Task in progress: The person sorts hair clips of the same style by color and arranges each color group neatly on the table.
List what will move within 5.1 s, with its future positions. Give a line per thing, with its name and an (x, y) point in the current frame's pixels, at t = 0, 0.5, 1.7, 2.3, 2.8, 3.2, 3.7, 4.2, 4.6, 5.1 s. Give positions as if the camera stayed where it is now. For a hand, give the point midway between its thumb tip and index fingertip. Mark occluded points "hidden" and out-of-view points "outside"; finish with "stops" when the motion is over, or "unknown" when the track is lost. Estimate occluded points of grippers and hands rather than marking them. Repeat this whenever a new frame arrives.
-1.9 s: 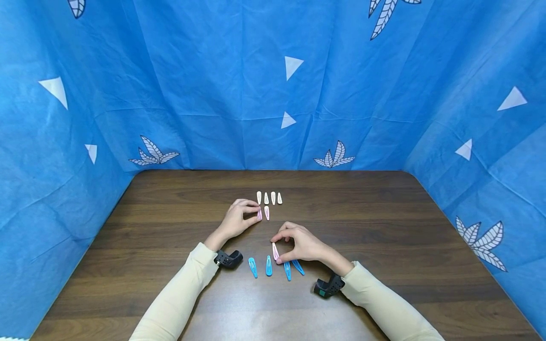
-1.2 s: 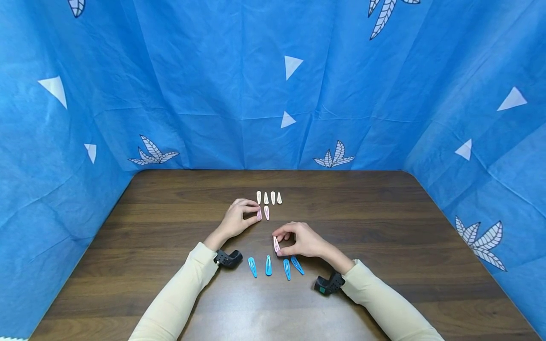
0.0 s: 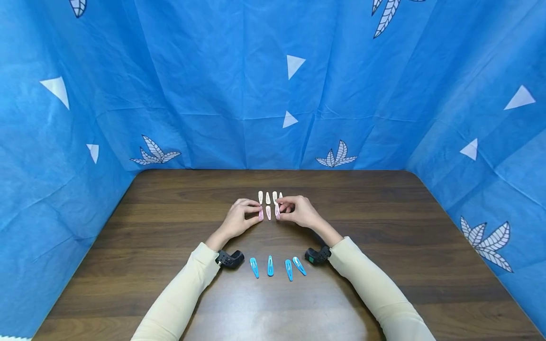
right hand: (276, 210) (274, 212) (275, 213) (276, 212) (285, 214) (289, 221) (290, 238) (277, 257) (271, 266) (268, 270)

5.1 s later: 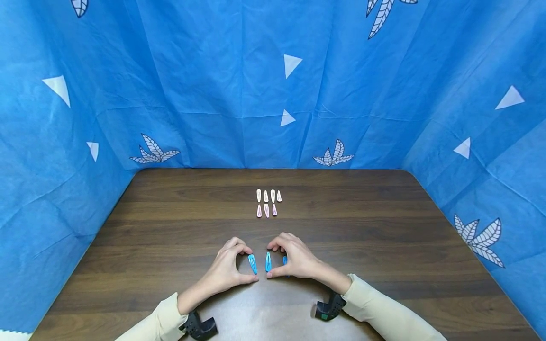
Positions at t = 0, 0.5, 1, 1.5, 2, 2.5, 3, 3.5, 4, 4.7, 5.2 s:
blue hair clip: (253, 263) (252, 263) (251, 252) (256, 223) stops
blue hair clip: (269, 262) (268, 262) (272, 248) (271, 225) (270, 226) stops
left hand: (254, 269) (253, 268) (252, 257) (256, 226) stops
right hand: (266, 266) (265, 267) (269, 250) (268, 227) (267, 228) (266, 229) (265, 230) (265, 230) (265, 230) (280, 240) (284, 263)

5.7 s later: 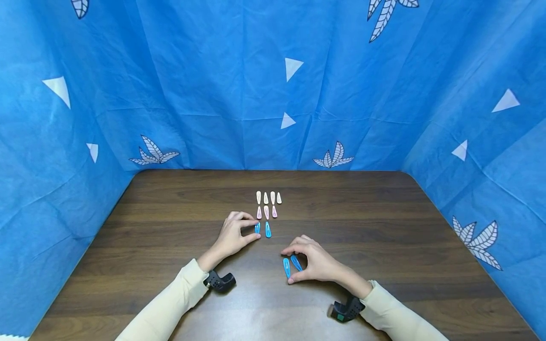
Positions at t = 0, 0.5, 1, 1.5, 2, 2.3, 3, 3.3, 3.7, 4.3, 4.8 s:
blue hair clip: (287, 267) (287, 267) (287, 266) (285, 245) (281, 226) stops
right hand: (283, 271) (284, 272) (283, 271) (283, 247) (279, 228) (276, 227) (274, 229) (274, 229) (274, 230) (277, 229) (291, 257)

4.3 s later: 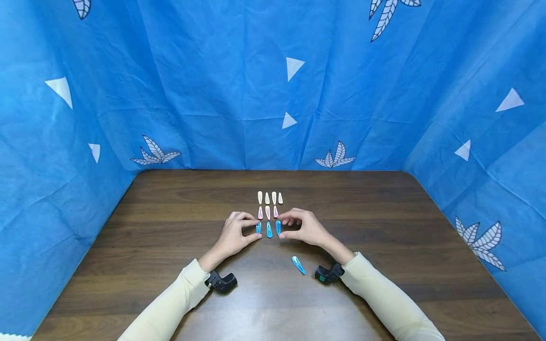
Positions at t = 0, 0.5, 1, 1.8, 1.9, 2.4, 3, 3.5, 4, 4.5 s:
blue hair clip: (299, 265) (299, 265) (299, 265) (298, 265) (298, 265) (298, 260) (293, 224) (288, 222) (287, 226) (287, 227)
right hand: (278, 229) (292, 257) (296, 267) (296, 271) (296, 271) (296, 264) (291, 227) (287, 224) (285, 229) (285, 230)

